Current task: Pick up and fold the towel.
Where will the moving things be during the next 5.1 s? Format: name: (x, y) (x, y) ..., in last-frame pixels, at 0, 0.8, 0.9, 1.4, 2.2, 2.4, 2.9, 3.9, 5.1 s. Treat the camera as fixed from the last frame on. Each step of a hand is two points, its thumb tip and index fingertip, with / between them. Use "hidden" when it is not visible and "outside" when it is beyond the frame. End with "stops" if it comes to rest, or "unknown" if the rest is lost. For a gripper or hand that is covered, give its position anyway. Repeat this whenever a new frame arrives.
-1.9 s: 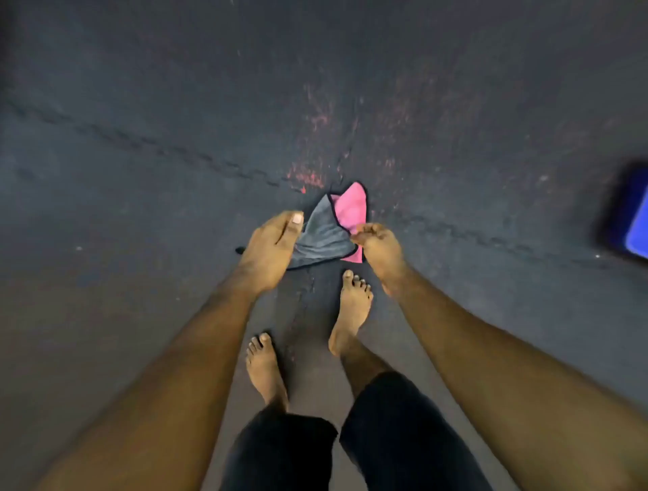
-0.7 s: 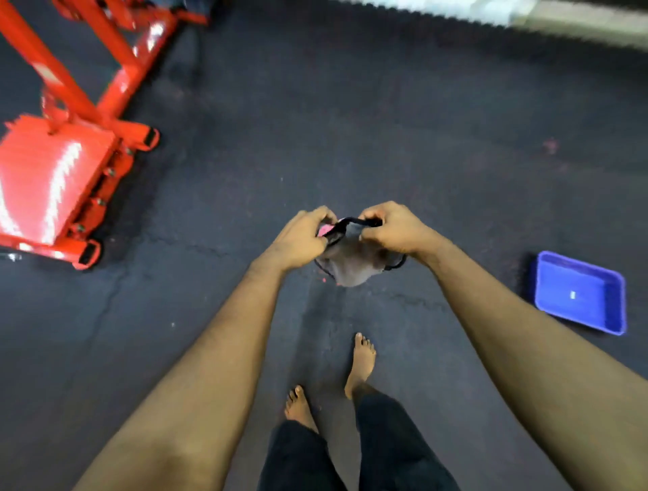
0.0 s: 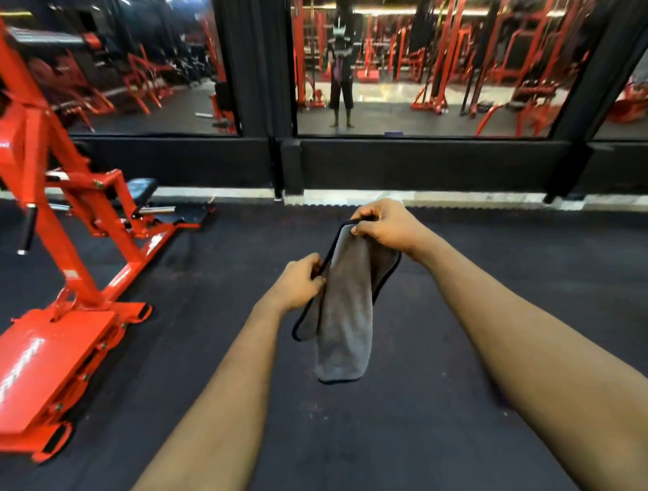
pink and grey towel: (345, 299) (397, 256) (401, 254) (376, 305) (352, 273) (339, 259) (346, 225) (357, 227) (350, 214)
left hand: (323, 275)/(319, 277) (306, 178)/(297, 194) (311, 167)/(295, 187) (363, 191)/(366, 207) (336, 184)/(345, 185) (324, 174)/(335, 175) (299, 170)/(306, 169) (344, 135)/(348, 140) (233, 159)/(231, 167)
right hand: (362, 229)/(353, 232) (508, 190)/(509, 195) (518, 192)/(524, 192) (403, 212)/(388, 203) (378, 222)/(388, 224) (381, 231)/(389, 229) (394, 179)/(396, 174) (369, 237)/(373, 228) (453, 173)/(442, 199)

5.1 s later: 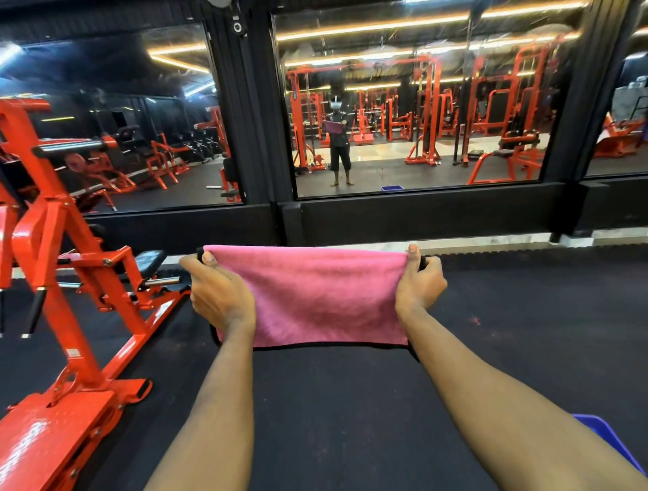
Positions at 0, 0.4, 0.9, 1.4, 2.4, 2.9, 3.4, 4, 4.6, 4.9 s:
pink and grey towel: (319, 296) (327, 324) (312, 327) (326, 326) (326, 329) (320, 323) (271, 311) (256, 256) (220, 227) (208, 214)
left hand: (200, 255)/(201, 261) (228, 277)/(221, 285) (302, 275)/(301, 283) (276, 301)/(306, 288) (290, 283)/(298, 270) (275, 267)/(264, 261) (231, 277)/(223, 260) (228, 233)/(224, 228) (195, 213)/(195, 211) (185, 200)/(185, 198)
right hand: (421, 244)/(415, 269) (386, 260)/(399, 275) (318, 286)/(314, 282) (324, 284)/(323, 283) (378, 295)/(377, 299) (360, 265)/(357, 281) (309, 260)/(309, 274) (281, 223)/(280, 232) (236, 204)/(236, 211) (221, 195)/(221, 200)

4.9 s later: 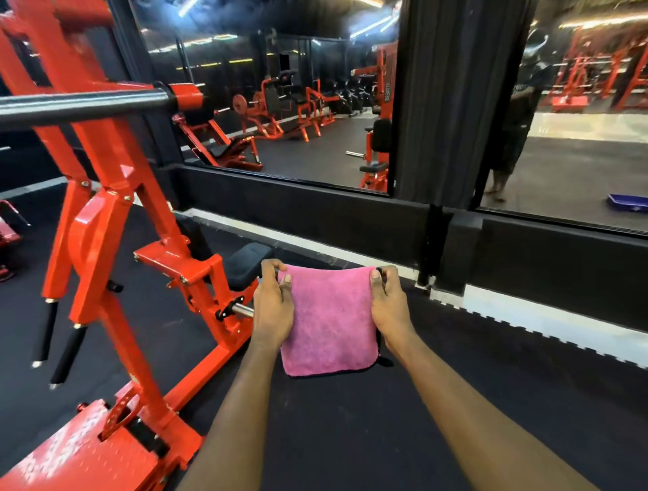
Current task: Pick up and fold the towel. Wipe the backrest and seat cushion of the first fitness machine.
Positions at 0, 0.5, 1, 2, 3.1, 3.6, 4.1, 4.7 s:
pink and grey towel: (330, 321) (310, 222) (259, 206) (191, 216) (188, 214) (186, 214) (181, 223) (185, 218)
left hand: (286, 270)/(286, 268) (279, 202)/(279, 196) (225, 197)/(222, 193) (155, 191)/(144, 186) stops
right hand: (374, 266)/(371, 278) (318, 207)/(325, 203) (256, 192)/(257, 193) (181, 208)/(177, 212) (182, 210)/(177, 210) (180, 207)/(176, 214) (177, 217)/(174, 226) (180, 208)/(174, 228)

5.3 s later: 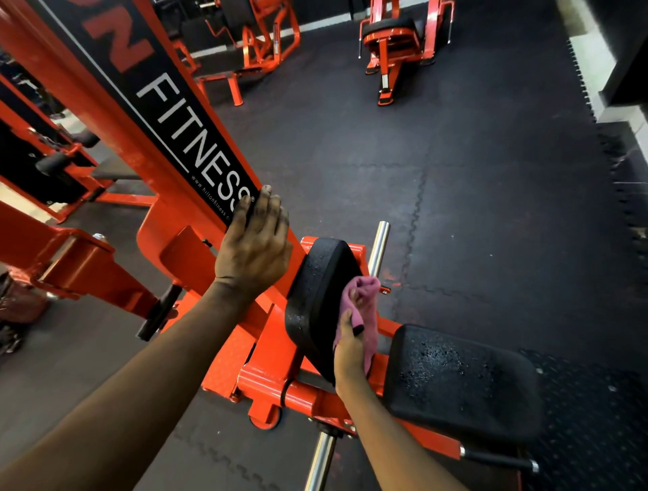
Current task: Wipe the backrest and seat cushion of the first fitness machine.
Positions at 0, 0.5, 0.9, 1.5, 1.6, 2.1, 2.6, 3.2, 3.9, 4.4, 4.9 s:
pink and grey towel: (359, 317) (352, 336) (354, 289) (367, 287) (363, 288) (378, 290) (376, 315) (348, 300) (374, 321) (357, 281) (360, 343)
right hand: (347, 304)/(339, 317) (337, 337)/(340, 337) (338, 274)/(335, 280) (350, 276)/(354, 279) (345, 277)/(351, 279) (370, 284)/(361, 289) (367, 310)/(362, 314) (330, 311)/(332, 294) (371, 306)/(360, 305) (342, 272)/(343, 268) (346, 345)/(350, 339)

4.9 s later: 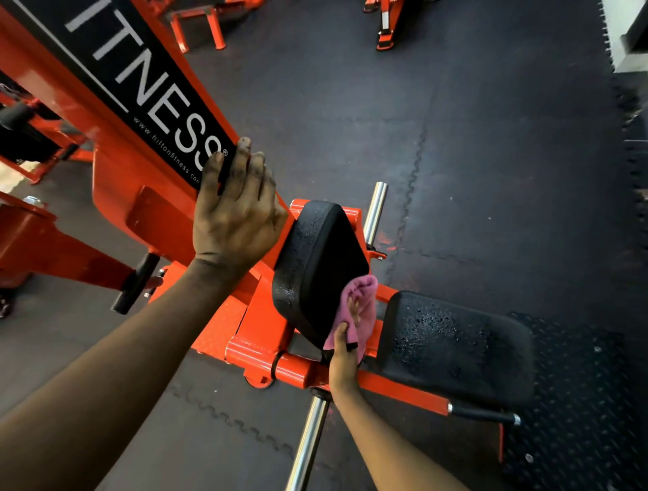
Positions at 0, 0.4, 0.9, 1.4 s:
pink and grey towel: (354, 314) (371, 278) (353, 246) (359, 301)
right hand: (339, 316)/(343, 309) (362, 262)/(353, 269) (326, 232)/(343, 224) (343, 312)/(346, 307)

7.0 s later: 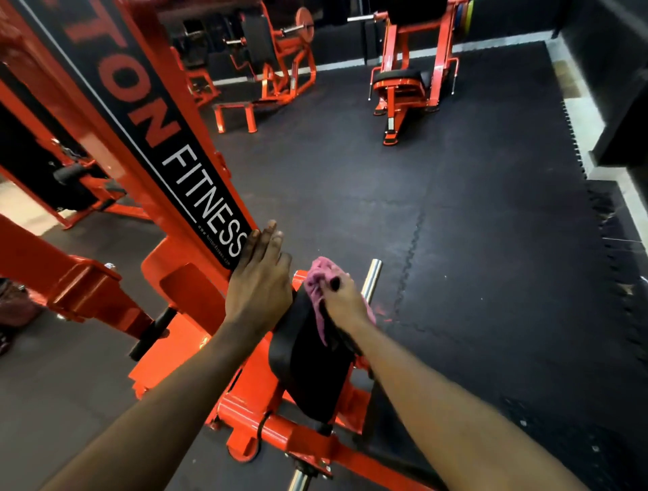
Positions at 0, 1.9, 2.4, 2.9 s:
pink and grey towel: (326, 292) (358, 326) (349, 298) (390, 300)
right hand: (326, 282)/(323, 278) (349, 309)/(342, 309) (337, 289)/(324, 275) (366, 278)/(362, 283)

